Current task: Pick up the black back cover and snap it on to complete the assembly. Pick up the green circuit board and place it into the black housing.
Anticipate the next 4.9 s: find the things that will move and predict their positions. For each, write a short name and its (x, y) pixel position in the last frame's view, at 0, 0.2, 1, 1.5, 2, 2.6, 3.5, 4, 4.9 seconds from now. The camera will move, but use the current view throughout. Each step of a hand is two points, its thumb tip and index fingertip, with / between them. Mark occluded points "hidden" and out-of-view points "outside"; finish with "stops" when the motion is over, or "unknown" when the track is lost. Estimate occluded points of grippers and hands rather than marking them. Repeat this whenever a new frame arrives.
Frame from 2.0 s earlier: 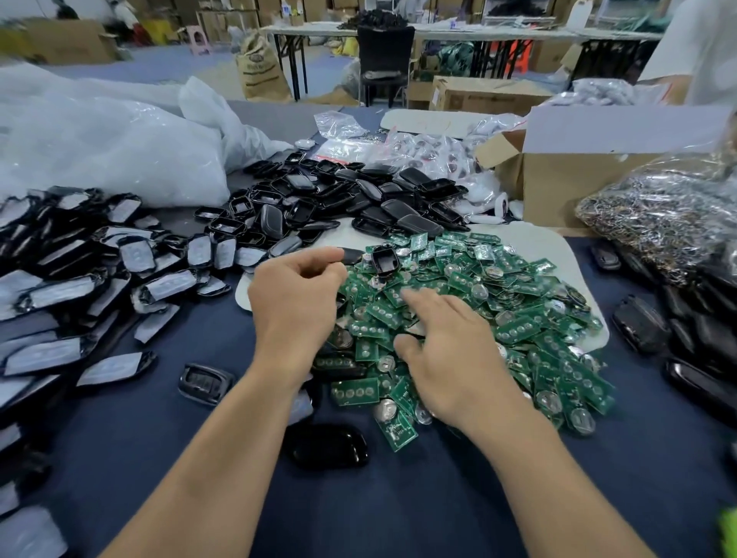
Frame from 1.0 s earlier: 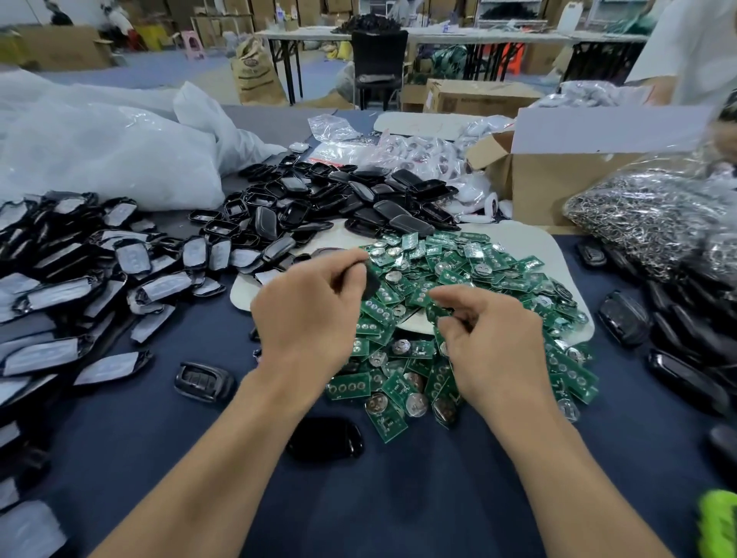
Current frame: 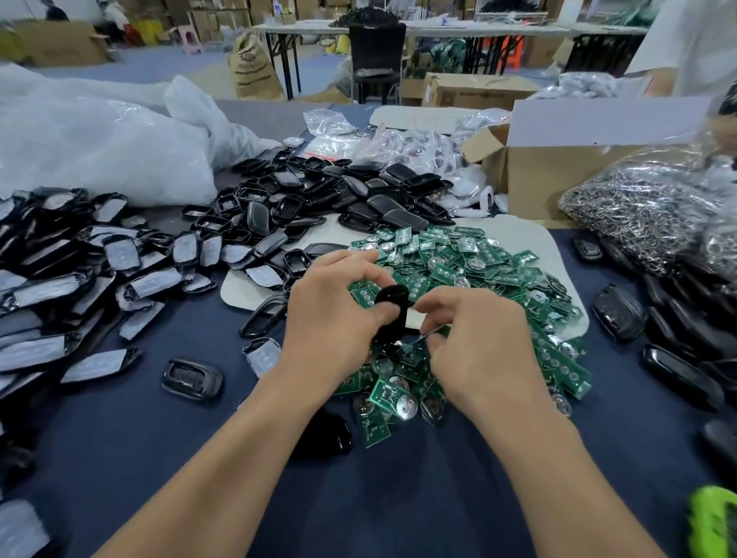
black key fob housing: (391, 312) (376, 286) (396, 296) (389, 281) (395, 282) (399, 284) (400, 281) (390, 300) (211, 231)
green circuit board: (428, 334) (417, 311) (437, 284) (410, 285) (414, 290) (412, 295) (402, 293) (393, 304) (217, 224)
left hand: (394, 310)/(394, 292) (377, 277)/(372, 262) (389, 286)/(380, 274) (387, 283)/(392, 279) (390, 295)/(410, 273) (395, 299)/(415, 283) (393, 293)/(401, 277) (400, 311)/(414, 302) (224, 243)/(223, 239)
right hand: (440, 335)/(410, 310) (427, 313)/(422, 294) (439, 279)/(447, 276) (423, 285)/(425, 294) (424, 287)/(426, 292) (427, 285)/(429, 289) (410, 281)/(435, 311) (404, 301)/(409, 307) (256, 273)/(259, 270)

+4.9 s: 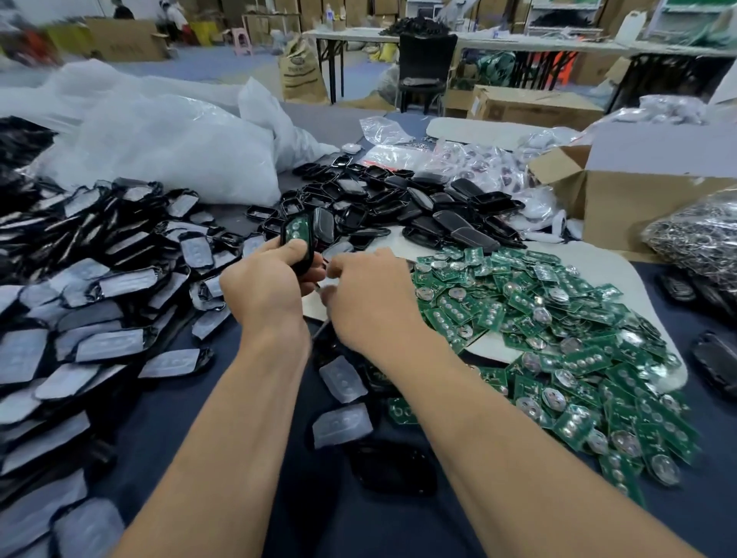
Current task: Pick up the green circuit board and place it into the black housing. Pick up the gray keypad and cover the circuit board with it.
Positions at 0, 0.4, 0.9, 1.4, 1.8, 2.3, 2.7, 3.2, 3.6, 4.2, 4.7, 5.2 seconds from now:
black key fob housing: (298, 240) (295, 240) (315, 244) (456, 294) (466, 298) (455, 285) (439, 286) (455, 291) (458, 297) (466, 298) (454, 294) (473, 298)
green circuit board: (298, 232) (295, 232) (315, 234) (459, 291) (468, 297) (456, 284) (442, 282) (459, 286) (460, 293) (467, 290) (456, 290) (476, 296)
black cover with gray keypad: (342, 379) (342, 379) (367, 356) (487, 340) (489, 342) (494, 322) (524, 313) (522, 315) (515, 322) (502, 310) (517, 312) (502, 310)
left hand: (301, 252)/(304, 248) (298, 247)/(295, 244) (315, 253)/(313, 246) (450, 304)/(452, 291) (471, 323)/(475, 298) (463, 312)/(475, 303) (434, 296)/(450, 294) (451, 300)/(477, 296) (453, 307)/(473, 301) (463, 309)/(489, 307) (452, 298)/(472, 293) (470, 304)/(497, 295)
right hand: (328, 284)/(330, 281) (358, 291)/(346, 276) (372, 354)/(372, 354) (482, 353)/(479, 343) (482, 346)/(475, 346) (487, 337)/(471, 306) (524, 317)/(503, 296) (518, 321)/(507, 292) (494, 315)/(499, 310) (471, 320)/(484, 308) (513, 316)/(497, 294) (483, 322)/(487, 298)

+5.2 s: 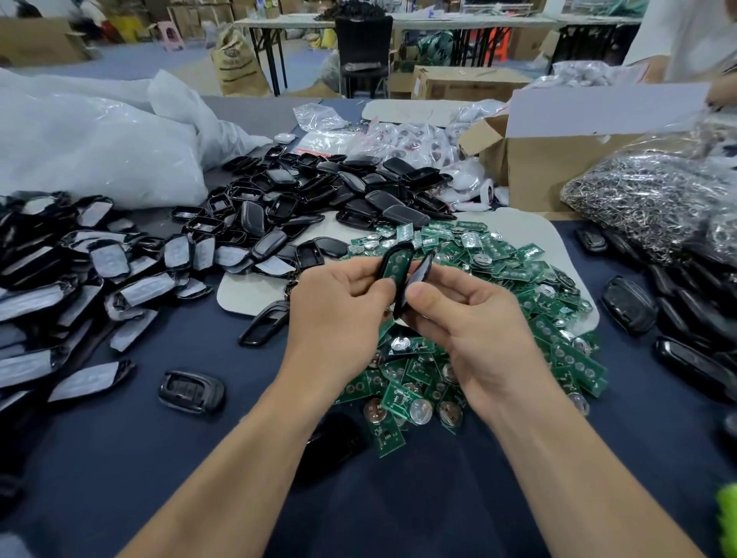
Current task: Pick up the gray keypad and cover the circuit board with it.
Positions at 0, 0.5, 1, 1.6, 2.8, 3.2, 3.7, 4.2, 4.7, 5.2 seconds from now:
black key fob housing: (394, 272) (422, 276) (422, 277) (425, 277) (404, 292) (401, 299) (407, 306) (400, 300) (418, 311) (417, 305)
black cover with gray keypad: (416, 280) (431, 273) (429, 273) (430, 274) (408, 292) (405, 299) (409, 306) (402, 300) (420, 311) (417, 305)
left hand: (393, 278)/(414, 266) (413, 286)/(423, 254) (412, 298)/(425, 266) (431, 316)/(465, 279) (410, 306)/(402, 263) (408, 315)/(400, 267) (391, 289)/(396, 269) (407, 301)/(400, 269) (403, 284)/(410, 282) (398, 281)/(421, 278)
right hand: (404, 294)/(409, 270) (407, 287)/(420, 265) (406, 293)/(420, 267) (413, 287)/(410, 278) (394, 321)/(400, 278) (382, 326)/(386, 284) (388, 330)/(400, 268) (387, 328)/(392, 288) (390, 326)/(398, 259) (414, 308)/(420, 291)

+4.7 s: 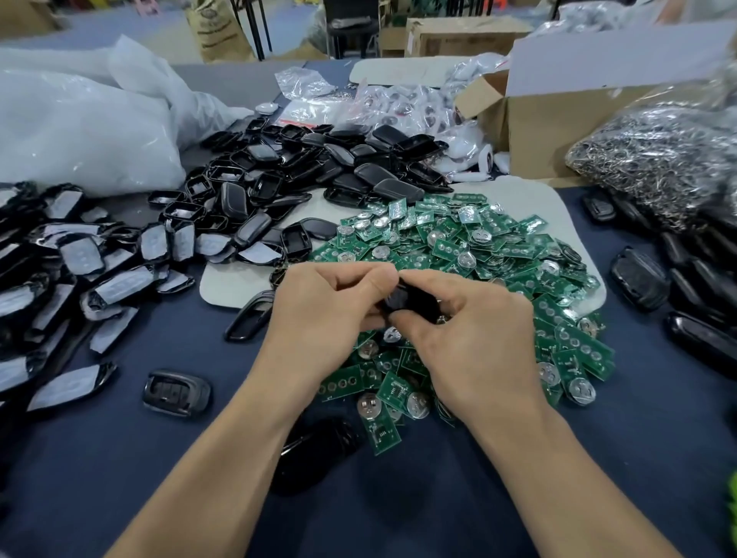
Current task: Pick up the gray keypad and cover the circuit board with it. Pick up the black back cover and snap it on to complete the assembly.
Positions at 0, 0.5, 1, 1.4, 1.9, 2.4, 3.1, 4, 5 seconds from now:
black key fob housing: (411, 299) (409, 293) (413, 286) (423, 288) (422, 267) (402, 289) (400, 283) (412, 277) hidden
black cover with gray keypad: (413, 299) (409, 293) (413, 283) (423, 286) (424, 265) (402, 288) (400, 281) (412, 276) hidden
left hand: (394, 271)/(401, 268) (389, 267)/(413, 265) (401, 288)/(408, 260) (408, 287)/(418, 263) (407, 274)/(409, 245) (409, 293)/(415, 266) (409, 295)/(406, 239) (414, 298)/(418, 263) (347, 263)/(350, 234)
right hand: (382, 316)/(387, 246) (407, 296)/(413, 278) (402, 295)/(406, 270) (407, 292)/(409, 266) (401, 286)/(392, 279) (418, 293)/(418, 278) (414, 292)/(423, 282) (419, 294)/(420, 277) (413, 284)/(429, 226)

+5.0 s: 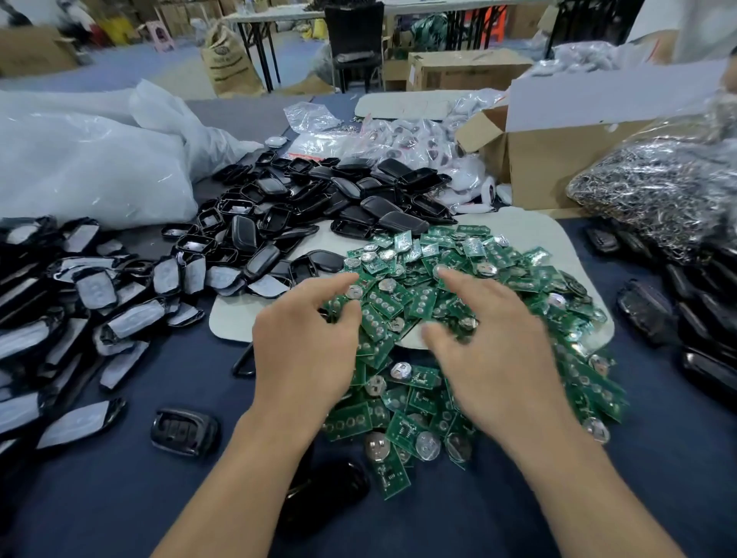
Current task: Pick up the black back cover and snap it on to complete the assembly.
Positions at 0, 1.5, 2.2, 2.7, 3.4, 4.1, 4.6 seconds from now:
black key fob housing: (303, 270) (392, 302) (405, 303) (407, 295) (415, 302) (412, 307) (402, 306)
green circuit board: hidden (413, 309) (465, 312) (422, 311) (425, 310) (413, 318) (409, 308)
left hand: (355, 298)/(358, 269) (404, 323)/(395, 271) (376, 304)/(382, 288) (385, 302)/(392, 287) (400, 309)/(403, 297) (404, 319)/(404, 304) (391, 310)/(389, 295)
right hand: (421, 320)/(435, 261) (426, 313)/(425, 307) (453, 308)/(463, 283) (424, 305)/(446, 292) (432, 302)/(452, 293) (417, 306)/(445, 298) (434, 305)/(423, 288)

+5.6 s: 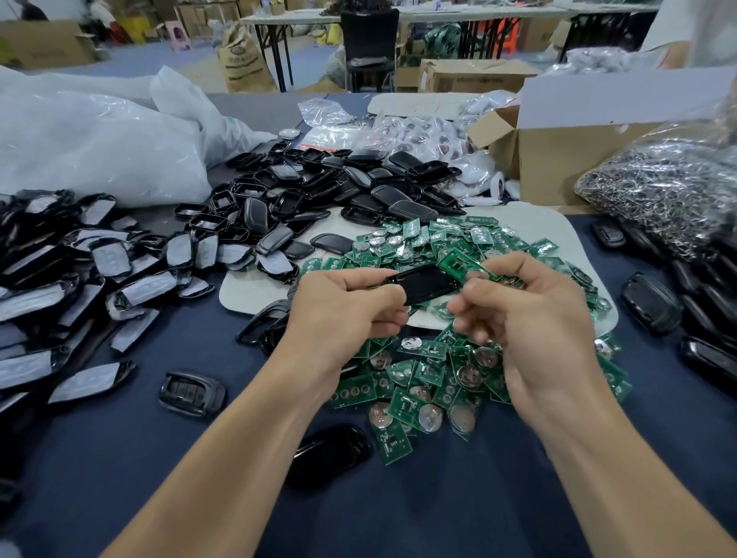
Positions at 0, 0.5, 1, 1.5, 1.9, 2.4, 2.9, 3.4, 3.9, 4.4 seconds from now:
black key fob housing: (423, 283) (411, 288) (426, 292) (423, 294) (425, 294) (425, 292) (418, 290) (420, 297) (251, 222) (243, 224)
green circuit board: (463, 267) (439, 284) (439, 295) (435, 296) (438, 296) (430, 302) (422, 298) (426, 305) (252, 217) (242, 217)
black cover with gray keypad: (243, 413) (243, 413) (243, 413) (243, 413) (243, 413) (243, 413) (243, 413) (243, 413) (243, 413) (270, 393)
left hand: (404, 293)/(395, 275) (397, 298)/(403, 280) (412, 301)/(414, 284) (411, 302)/(411, 284) (413, 301)/(413, 284) (413, 304)/(413, 287) (421, 301)/(419, 290) (425, 305)/(440, 298) (249, 226)/(247, 231) (238, 226)/(234, 236)
right hand: (462, 290)/(478, 280) (447, 278)/(457, 263) (451, 286)/(455, 273) (445, 286)/(449, 279) (448, 286)/(451, 280) (441, 289)/(445, 279) (431, 284)/(446, 286) (435, 293)/(436, 280) (388, 323)/(377, 322) (281, 381)/(291, 385)

